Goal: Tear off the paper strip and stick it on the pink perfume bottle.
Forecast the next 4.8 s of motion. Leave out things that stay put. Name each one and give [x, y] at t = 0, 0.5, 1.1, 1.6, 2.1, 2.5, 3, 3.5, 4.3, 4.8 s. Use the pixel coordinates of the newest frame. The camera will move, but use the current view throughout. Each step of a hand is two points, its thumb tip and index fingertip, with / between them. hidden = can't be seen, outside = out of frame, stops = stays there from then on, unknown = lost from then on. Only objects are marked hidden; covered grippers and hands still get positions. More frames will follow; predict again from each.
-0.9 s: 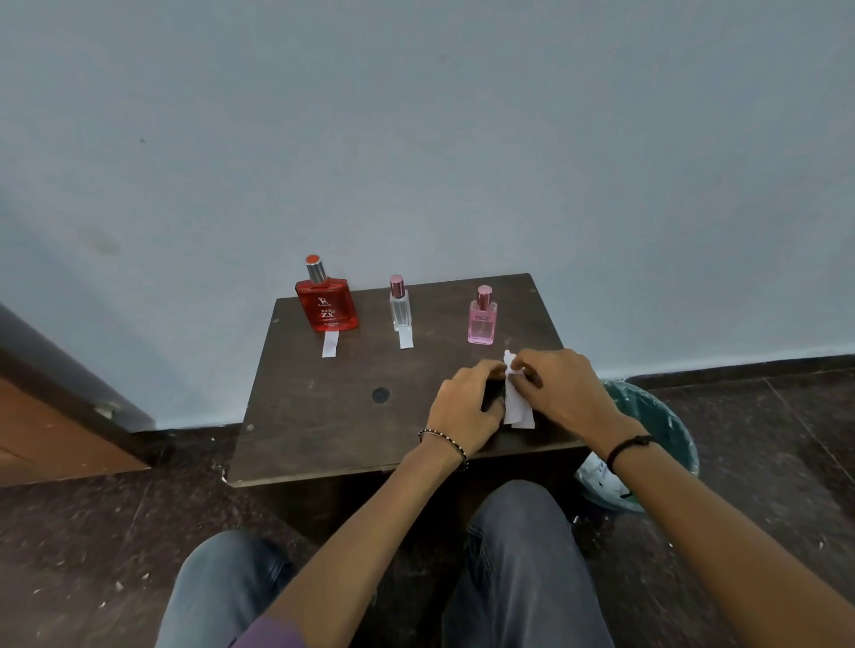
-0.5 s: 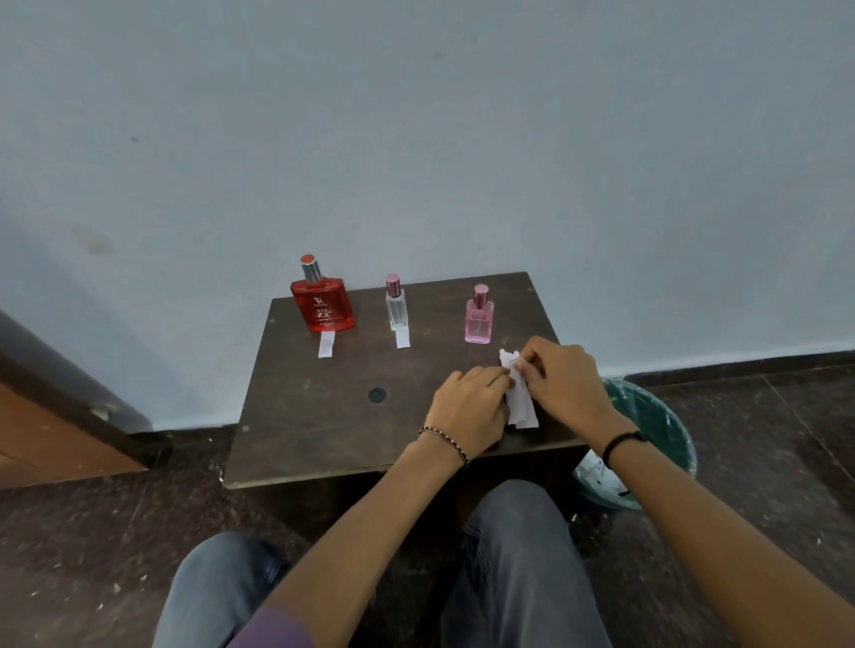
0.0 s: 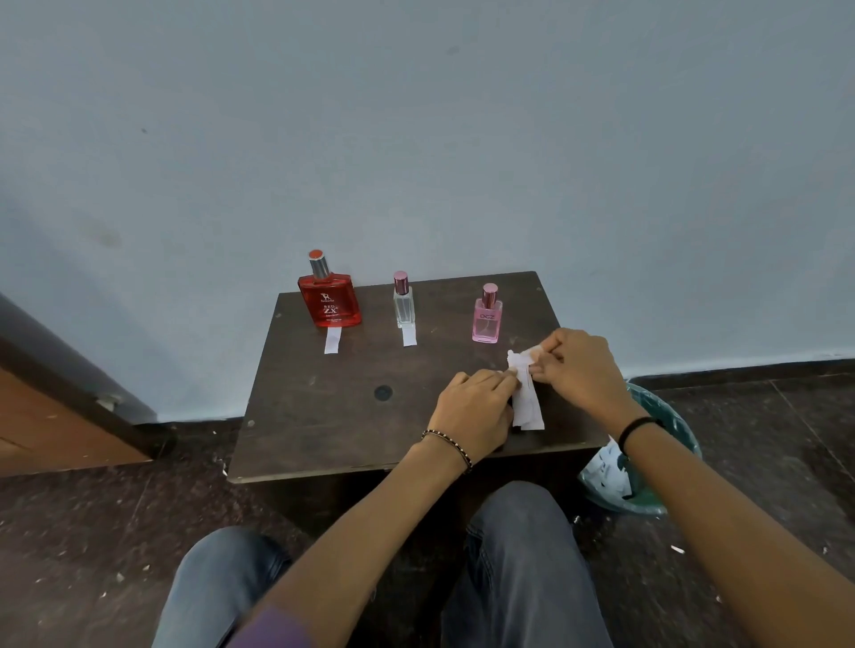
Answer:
pink perfume bottle: [486, 322] [486, 322] [487, 321] [488, 338] [465, 406] [465, 419] [456, 419] [476, 404] [457, 384] [471, 383]
pink metallic bottle cap: [490, 294] [490, 294] [490, 296] [497, 298] [450, 366] [442, 381] [422, 365] [424, 370] [420, 360] [415, 363]
small white paper slip: hidden hidden [458, 366] [445, 375] [439, 376] [433, 377] [426, 378] [435, 380] [440, 374] [433, 372]
left hand: [504, 401]/[512, 383] [494, 355]/[502, 365] [452, 352]/[450, 350] [434, 367]/[441, 361] [438, 394]/[453, 386] [438, 360]/[452, 383] [422, 341]/[435, 367] [424, 348]/[436, 367] [418, 341]/[435, 357] [414, 344]/[427, 359]
right hand: [537, 355]/[539, 359] [506, 364]/[502, 363] [473, 327]/[501, 296] [470, 320]/[483, 321] [438, 392]/[438, 393] [428, 403]/[431, 409] [420, 409]/[435, 425] [454, 387]/[445, 360] [452, 383]/[446, 346] [448, 389]/[467, 378]

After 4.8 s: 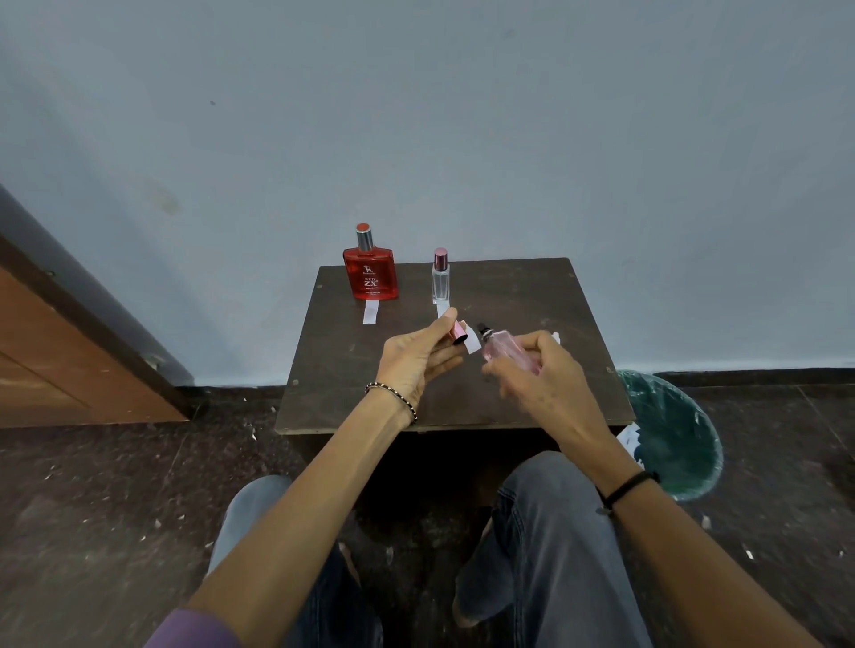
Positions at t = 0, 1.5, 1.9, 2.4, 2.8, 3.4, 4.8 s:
pink perfume bottle: [509, 353] [532, 297] [528, 268] [522, 275] [516, 277] stops
pink metallic bottle cap: [457, 331] [526, 261] [534, 240] [530, 250] [523, 252] stops
small white paper slip: [472, 342] [513, 313] [518, 308] [515, 305] [513, 312] [517, 308] [512, 303]
left hand: [456, 314]/[466, 330] [501, 316]/[508, 305] [512, 308]/[501, 297] [504, 307]/[496, 298] [501, 311]/[491, 298] [508, 302]/[496, 298] [503, 303]/[485, 278]
right hand: [487, 356]/[505, 348] [528, 293]/[530, 286] [526, 272]/[533, 262] [522, 279]/[527, 266] [513, 281]/[519, 268] [518, 280]/[524, 265] [512, 283]/[517, 265]

